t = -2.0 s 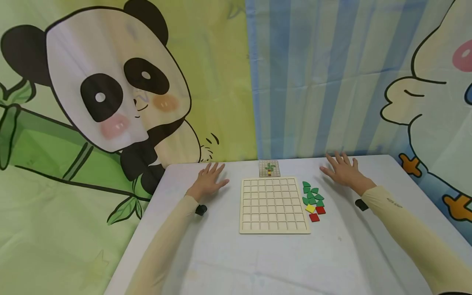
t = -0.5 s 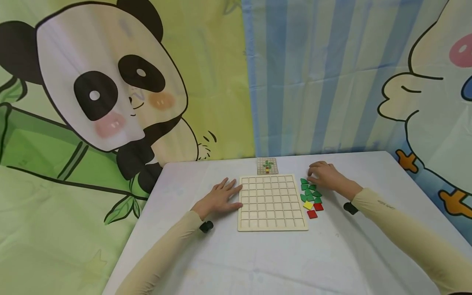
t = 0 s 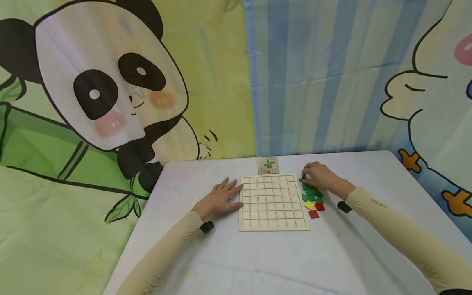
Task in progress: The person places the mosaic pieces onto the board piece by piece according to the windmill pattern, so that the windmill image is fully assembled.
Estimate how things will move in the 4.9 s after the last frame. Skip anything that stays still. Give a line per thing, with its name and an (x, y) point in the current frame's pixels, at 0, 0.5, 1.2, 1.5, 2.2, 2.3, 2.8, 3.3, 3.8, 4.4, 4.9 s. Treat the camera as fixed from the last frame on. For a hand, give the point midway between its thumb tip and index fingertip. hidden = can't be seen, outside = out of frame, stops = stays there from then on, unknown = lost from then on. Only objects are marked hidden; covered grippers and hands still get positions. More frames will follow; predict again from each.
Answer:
green quarter-circle mosaic piece: (303, 180) (303, 179) (302, 179) (298, 177) (280, 185) (277, 185) (269, 185) stops
right hand: (302, 182) (303, 180) (301, 179) (297, 179) (279, 187) (277, 187) (269, 187) (267, 187) (268, 188) (277, 183) (310, 189)

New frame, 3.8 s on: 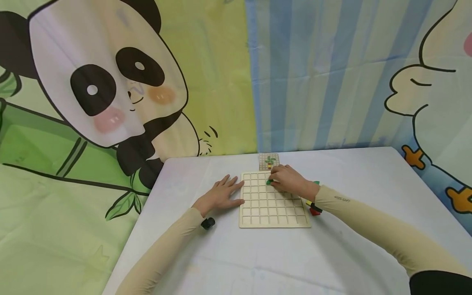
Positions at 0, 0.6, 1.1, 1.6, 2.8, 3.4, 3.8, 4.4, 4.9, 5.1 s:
green quarter-circle mosaic piece: (315, 184) (315, 184) (315, 184) (315, 179) (313, 178) (309, 176) (287, 181) (272, 188) stops
right hand: (269, 185) (278, 180) (311, 186) (314, 181) (313, 180) (309, 179) (287, 185) (271, 190) stops

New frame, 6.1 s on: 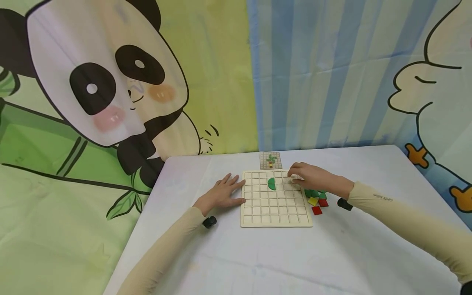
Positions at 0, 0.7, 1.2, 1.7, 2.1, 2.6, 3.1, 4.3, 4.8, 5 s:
green quarter-circle mosaic piece: (309, 180) (307, 178) (308, 177) (306, 177) (303, 177) (291, 182) (279, 189) (271, 194) stops
right hand: (290, 182) (310, 183) (305, 181) (304, 181) (299, 181) (288, 186) (275, 193) (269, 197) stops

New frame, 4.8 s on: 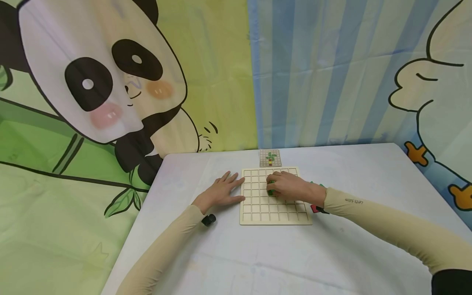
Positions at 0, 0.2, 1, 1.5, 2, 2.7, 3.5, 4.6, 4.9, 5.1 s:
green quarter-circle mosaic piece: (312, 186) (312, 186) (312, 186) (310, 180) (308, 178) (306, 176) (284, 182) (262, 191) stops
right hand: (270, 194) (270, 195) (310, 183) (314, 185) (307, 181) (306, 180) (283, 185) (259, 194) (260, 192) (263, 191)

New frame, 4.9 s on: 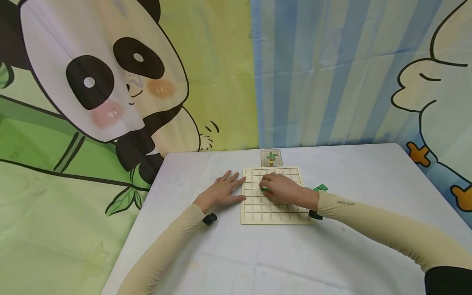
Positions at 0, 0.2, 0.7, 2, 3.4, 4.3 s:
right hand: (261, 192) (264, 191) (263, 192) (299, 185) (325, 185) (322, 184)

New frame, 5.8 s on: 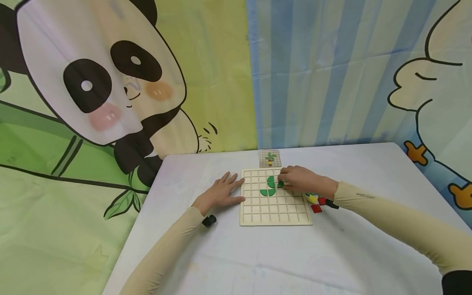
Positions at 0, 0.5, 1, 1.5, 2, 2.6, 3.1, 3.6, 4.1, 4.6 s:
green quarter-circle mosaic piece: (322, 194) (322, 194) (322, 194) (322, 194) (322, 194) (322, 194) (324, 182) (325, 182) (325, 182) (321, 179)
right hand: (280, 187) (280, 187) (280, 187) (294, 184) (319, 190) (322, 195) (324, 186) (324, 184) (322, 185) (318, 182)

